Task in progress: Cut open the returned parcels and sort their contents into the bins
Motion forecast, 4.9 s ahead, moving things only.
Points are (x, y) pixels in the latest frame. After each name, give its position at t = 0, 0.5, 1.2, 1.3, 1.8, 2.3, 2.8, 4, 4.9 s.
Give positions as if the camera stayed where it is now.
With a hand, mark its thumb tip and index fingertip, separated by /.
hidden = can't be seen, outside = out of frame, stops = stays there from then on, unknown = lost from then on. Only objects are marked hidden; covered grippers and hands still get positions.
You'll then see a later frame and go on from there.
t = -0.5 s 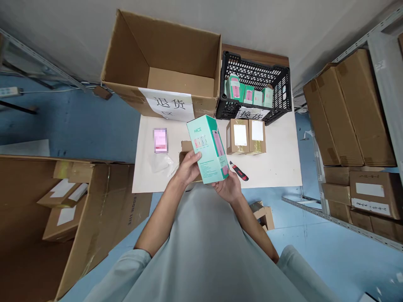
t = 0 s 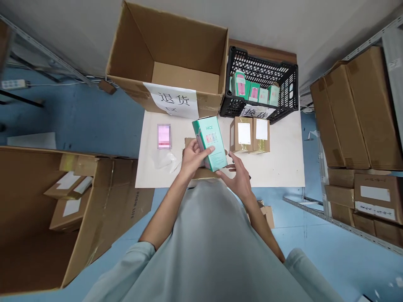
green and pink product box: (210, 143) (216, 144) (219, 144) (221, 142) (230, 138) (251, 86) (257, 89) stops
clear plastic wrap: (165, 160) (165, 160) (165, 160) (165, 160) (165, 160) (165, 160) (165, 160) (173, 164) (166, 164)
left hand: (214, 147)/(205, 140) (217, 150)/(209, 142) (228, 144)/(222, 140) (228, 142)/(223, 141) (246, 148)/(234, 139) (273, 97)/(264, 90) (234, 117)/(230, 113) (182, 165)/(174, 154) (169, 158)/(168, 156)
right hand: (216, 172)/(226, 151) (224, 165)/(228, 152) (243, 160)/(228, 162) (243, 161)/(231, 158) (253, 153)/(246, 145) (278, 99)/(270, 92) (264, 108)/(257, 108) (200, 162)/(203, 161) (217, 159)/(217, 157)

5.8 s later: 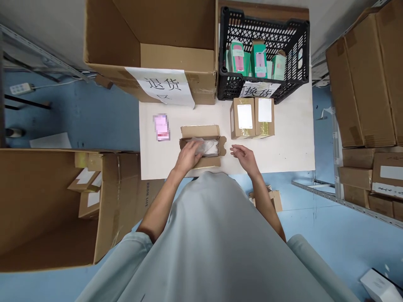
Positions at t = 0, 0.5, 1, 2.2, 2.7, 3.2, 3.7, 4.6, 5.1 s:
open cardboard box with flaps: (203, 147) (203, 147) (207, 149) (263, 215) (277, 238) (274, 208) stops
clear plastic wrap: (205, 148) (200, 148) (200, 151) (290, 242) (310, 268) hidden hidden hidden hidden
left hand: (199, 152)/(204, 143) (177, 150)/(178, 149) (183, 154)/(185, 149) (286, 231)/(283, 222) (310, 261)/(307, 254) (294, 222)/(287, 213) (263, 181)/(257, 174) (246, 140)/(243, 141) (244, 137)/(245, 137)
right hand: (232, 148)/(230, 147) (221, 147)/(221, 149) (215, 157)/(216, 154) unknown

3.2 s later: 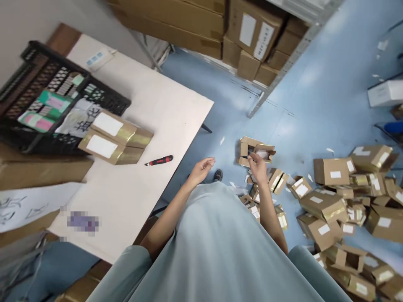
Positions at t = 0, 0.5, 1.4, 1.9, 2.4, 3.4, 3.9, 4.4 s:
taped cardboard parcel with white labels: (110, 148) (110, 148) (110, 148) (120, 150) (108, 172) (138, 195) (145, 190) (136, 190)
left hand: (215, 163)/(216, 160) (144, 176)/(153, 171) (100, 168)/(111, 166) (114, 161)/(115, 160) (106, 196)/(112, 192) (122, 226)/(121, 215) (135, 219)/(131, 212) (123, 215)/(124, 211)
right hand: (248, 155)/(248, 154) (173, 155)/(176, 151) (92, 145)/(94, 142) (91, 140)/(88, 142) (83, 157)/(80, 156) (134, 191)/(141, 181) (150, 189)/(149, 180) (133, 185)/(140, 182)

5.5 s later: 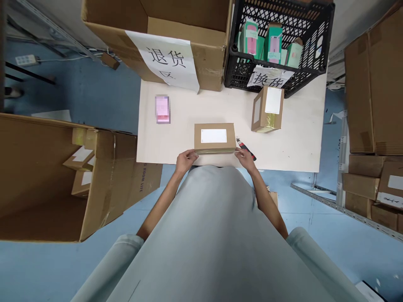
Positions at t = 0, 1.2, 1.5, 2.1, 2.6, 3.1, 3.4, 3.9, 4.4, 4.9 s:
taped cardboard parcel with white labels: (215, 139) (213, 148) (215, 143) (213, 133) (212, 137) (213, 140) (213, 143) (220, 140) (222, 140) (206, 143)
left hand: (199, 156)/(196, 151) (197, 158)/(197, 150) (196, 152)/(197, 147) (197, 143)/(196, 142) (198, 149)/(196, 149) (193, 143)/(191, 140) (190, 143)/(189, 141) (202, 145)/(202, 142) (208, 146)/(210, 144) (187, 149)/(184, 146)
right hand: (233, 152)/(231, 148) (230, 160)/(231, 150) (232, 147)/(230, 144) (230, 139)/(228, 137) (229, 147)/(227, 143) (233, 141)/(231, 137) (232, 143)/(232, 140) (240, 143)/(241, 143) (245, 143)/(245, 144) (224, 146)/(223, 144)

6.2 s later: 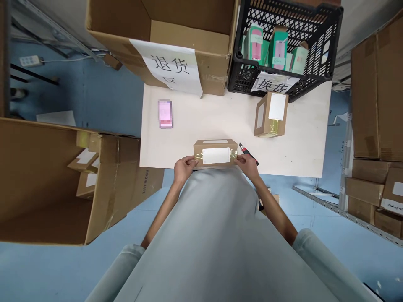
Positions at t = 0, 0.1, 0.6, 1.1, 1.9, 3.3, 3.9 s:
taped cardboard parcel with white labels: (215, 154) (214, 151) (212, 144) (213, 143) (215, 146) (219, 151) (221, 150)
taped cardboard parcel with white labels: (271, 115) (271, 115) (273, 112) (255, 108) (246, 102) stops
red and black utility knife: (248, 154) (248, 154) (248, 154) (248, 154) (245, 150) (204, 153) (202, 152)
left hand: (197, 160)/(196, 157) (195, 157)/(194, 154) (233, 137)/(234, 127) (239, 131)/(240, 123) (199, 149)/(196, 142) (207, 158)/(208, 149) (208, 157)/(208, 149)
right hand: (235, 160)/(235, 158) (234, 158)/(233, 157) (258, 130)/(273, 124) (244, 126)/(261, 117) (247, 158)/(249, 154) (217, 157)/(215, 149) (220, 152)/(210, 148)

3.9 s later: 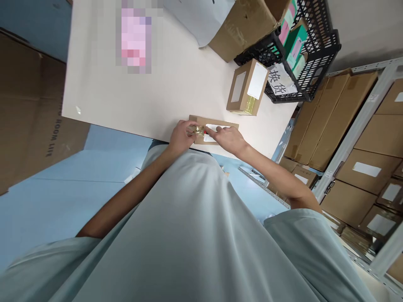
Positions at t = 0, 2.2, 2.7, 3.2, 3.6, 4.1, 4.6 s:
taped cardboard parcel with white labels: (213, 132) (203, 133) (207, 128) (206, 127) (207, 123) stops
red and black utility knife: (208, 132) (235, 137) (235, 129) (224, 133) (195, 130) (193, 129) (191, 127)
left hand: (196, 135)/(198, 126) (176, 133)/(177, 119) (186, 126)/(190, 112) (197, 113)/(198, 109) (197, 110)/(197, 106) stops
right hand: (218, 135)/(205, 126) (233, 135)/(225, 132) (231, 130)/(224, 125) (218, 134)/(220, 124) (192, 134)/(197, 123) (190, 132)/(196, 122) (189, 131)/(192, 126)

